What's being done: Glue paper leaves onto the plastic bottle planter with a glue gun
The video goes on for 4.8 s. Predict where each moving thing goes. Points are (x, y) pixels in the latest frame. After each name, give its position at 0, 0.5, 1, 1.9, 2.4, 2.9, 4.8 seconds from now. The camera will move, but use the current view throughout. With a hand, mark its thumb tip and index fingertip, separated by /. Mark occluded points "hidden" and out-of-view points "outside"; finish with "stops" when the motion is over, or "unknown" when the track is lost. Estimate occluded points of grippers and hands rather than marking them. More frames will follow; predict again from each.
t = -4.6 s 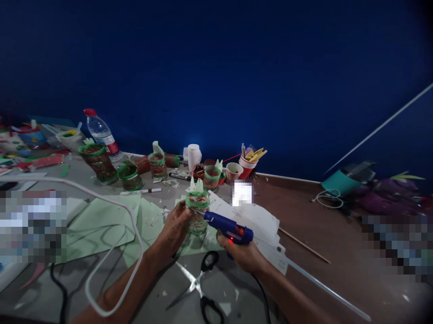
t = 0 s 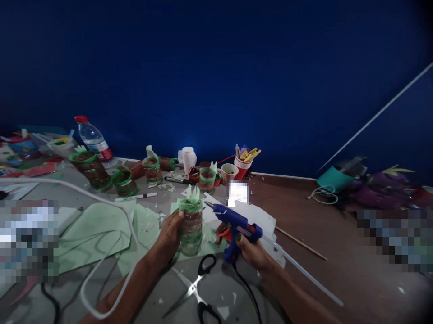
plastic bottle planter with green trim and paper leaves: hidden (193, 227) (193, 226) (190, 223) (188, 221) (175, 209) hidden
blue hot glue gun: (237, 225) (235, 219) (232, 218) (230, 223) (229, 225) (240, 225) (233, 215)
right hand: (239, 234)/(215, 228) (237, 222)/(218, 224) (233, 224)/(217, 225) (233, 231)/(210, 220) (232, 233)/(208, 224) (239, 234)/(214, 227) (228, 218)/(222, 219)

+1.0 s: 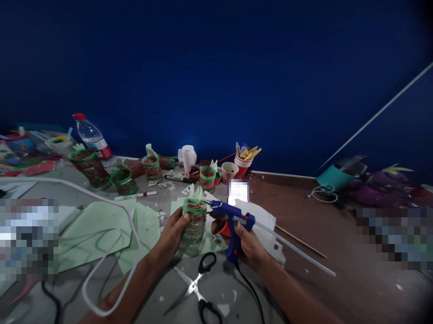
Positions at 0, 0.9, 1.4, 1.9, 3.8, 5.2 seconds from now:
plastic bottle planter with green trim and paper leaves: (194, 225) (190, 221) (189, 220) (176, 208) hidden (187, 221)
blue hot glue gun: (233, 217) (231, 222) (229, 224) (241, 224) (234, 214) (235, 215)
left hand: (191, 213)/(197, 208) (190, 210)/(192, 207) (190, 212)/(186, 209) (177, 201)/(179, 201) unknown
right hand: (234, 222)/(218, 223) (235, 230)/(211, 218) (233, 232)/(209, 223) (240, 233)/(215, 226) (229, 217)/(222, 218) (228, 219)/(221, 217)

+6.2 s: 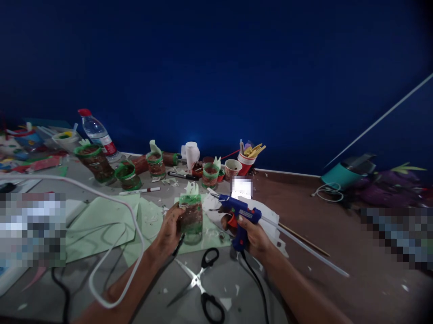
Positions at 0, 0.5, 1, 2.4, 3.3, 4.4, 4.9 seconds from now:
blue hot glue gun: (240, 212) (237, 215) (239, 215) (237, 215) (236, 223) (236, 221) (237, 219)
right hand: (237, 216)/(224, 215) (236, 225)/(222, 227) (235, 220)/(225, 218) (234, 218)/(222, 220) (224, 231)/(227, 230) (223, 227)/(230, 229) (224, 225)/(230, 229)

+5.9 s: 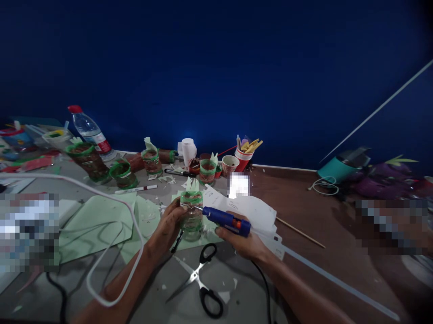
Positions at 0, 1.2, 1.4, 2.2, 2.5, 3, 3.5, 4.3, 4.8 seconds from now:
plastic bottle planter with green trim and paper leaves: (192, 213) (188, 211) (186, 209) (184, 205) (182, 201) (180, 201) (182, 201) (187, 207) (188, 208)
blue hot glue gun: (229, 222) (235, 213) (233, 210) (258, 237) (254, 238) (252, 250) stops
left hand: (189, 207)/(194, 198) (182, 202)/(189, 197) (180, 201)/(186, 196) (180, 202)/(185, 197) (177, 199)/(183, 194) (173, 198)/(180, 192) (175, 199)/(181, 195) (185, 205)/(190, 194) (185, 206)/(190, 194)
right hand: (216, 229)/(222, 230) (228, 216)/(222, 218) (225, 213)/(222, 214) (272, 249)/(264, 226) (261, 236)/(253, 222) (200, 236)/(184, 220) (211, 227)/(210, 226) (204, 202)/(199, 201) (200, 202)/(200, 200)

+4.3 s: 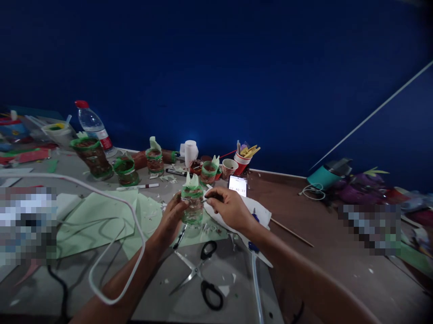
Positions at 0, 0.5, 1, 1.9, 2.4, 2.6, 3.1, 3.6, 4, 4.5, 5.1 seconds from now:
left hand: (191, 202)/(195, 192) (191, 203)/(195, 192) (192, 203)/(195, 193) (191, 202)/(195, 193) (191, 201)/(194, 193) (190, 201)/(195, 194) (192, 202)/(195, 192) (191, 203)/(196, 192) (192, 203)/(196, 193) (192, 204)/(198, 193) (203, 204)/(199, 196)
right hand: (209, 200)/(204, 199) (205, 199)/(205, 198) (204, 199)/(204, 198) (219, 202)/(213, 199) (225, 202)/(220, 197) (223, 200)/(221, 195) (218, 206)/(213, 205) (209, 201)/(204, 200) (209, 201)/(210, 197) (207, 200)/(207, 195) (206, 203)/(204, 198)

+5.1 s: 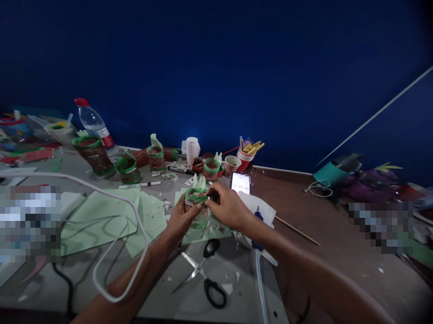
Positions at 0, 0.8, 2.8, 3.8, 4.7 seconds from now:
plastic bottle planter with green trim and paper leaves: (198, 208) (199, 210) (206, 213) (207, 211) (209, 211)
right hand: (209, 201)/(206, 196) (208, 202)/(211, 196) (216, 205)/(213, 199) (211, 208)/(213, 194) (214, 202)/(215, 193)

